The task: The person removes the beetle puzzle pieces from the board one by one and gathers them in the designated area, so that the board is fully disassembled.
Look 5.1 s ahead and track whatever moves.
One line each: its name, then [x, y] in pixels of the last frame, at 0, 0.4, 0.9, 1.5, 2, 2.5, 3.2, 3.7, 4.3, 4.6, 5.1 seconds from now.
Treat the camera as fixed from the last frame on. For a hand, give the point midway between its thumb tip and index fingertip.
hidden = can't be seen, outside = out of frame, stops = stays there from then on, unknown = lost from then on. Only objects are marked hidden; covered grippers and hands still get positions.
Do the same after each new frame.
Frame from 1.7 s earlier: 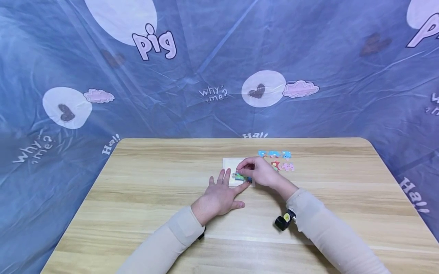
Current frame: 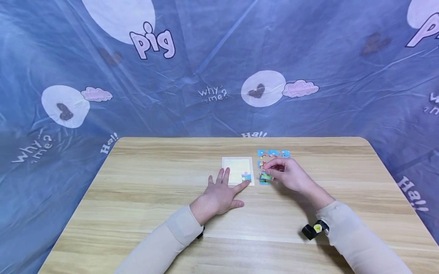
green puzzle piece: [266, 177] [270, 182] [276, 183] stops
right hand: [270, 172] [275, 177] [281, 179] [281, 180] [281, 182] [280, 184] [280, 182] [279, 181] [278, 178] [267, 175] [250, 176]

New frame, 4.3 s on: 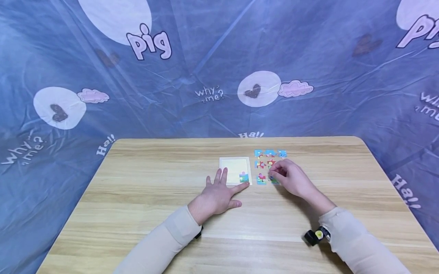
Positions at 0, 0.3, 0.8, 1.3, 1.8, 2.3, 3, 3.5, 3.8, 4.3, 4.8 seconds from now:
blue-green corner puzzle piece: [244, 177] [244, 177] [244, 177] [244, 177] [243, 178] [244, 177] [245, 174] [251, 171] [257, 171] [267, 172] [276, 175]
right hand: [276, 174] [265, 171] [249, 173] [247, 173] [247, 174] [246, 173] [248, 169] [255, 166] [261, 166] [272, 167] [280, 170]

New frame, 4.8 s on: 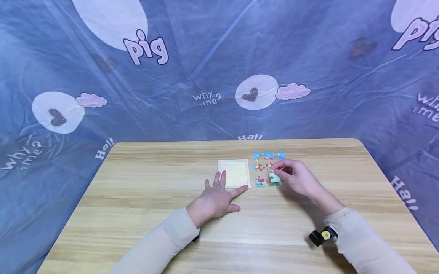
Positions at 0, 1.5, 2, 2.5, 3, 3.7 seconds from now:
blue-green corner puzzle piece: [274, 177] [287, 181] stops
right hand: [279, 172] [293, 176] stops

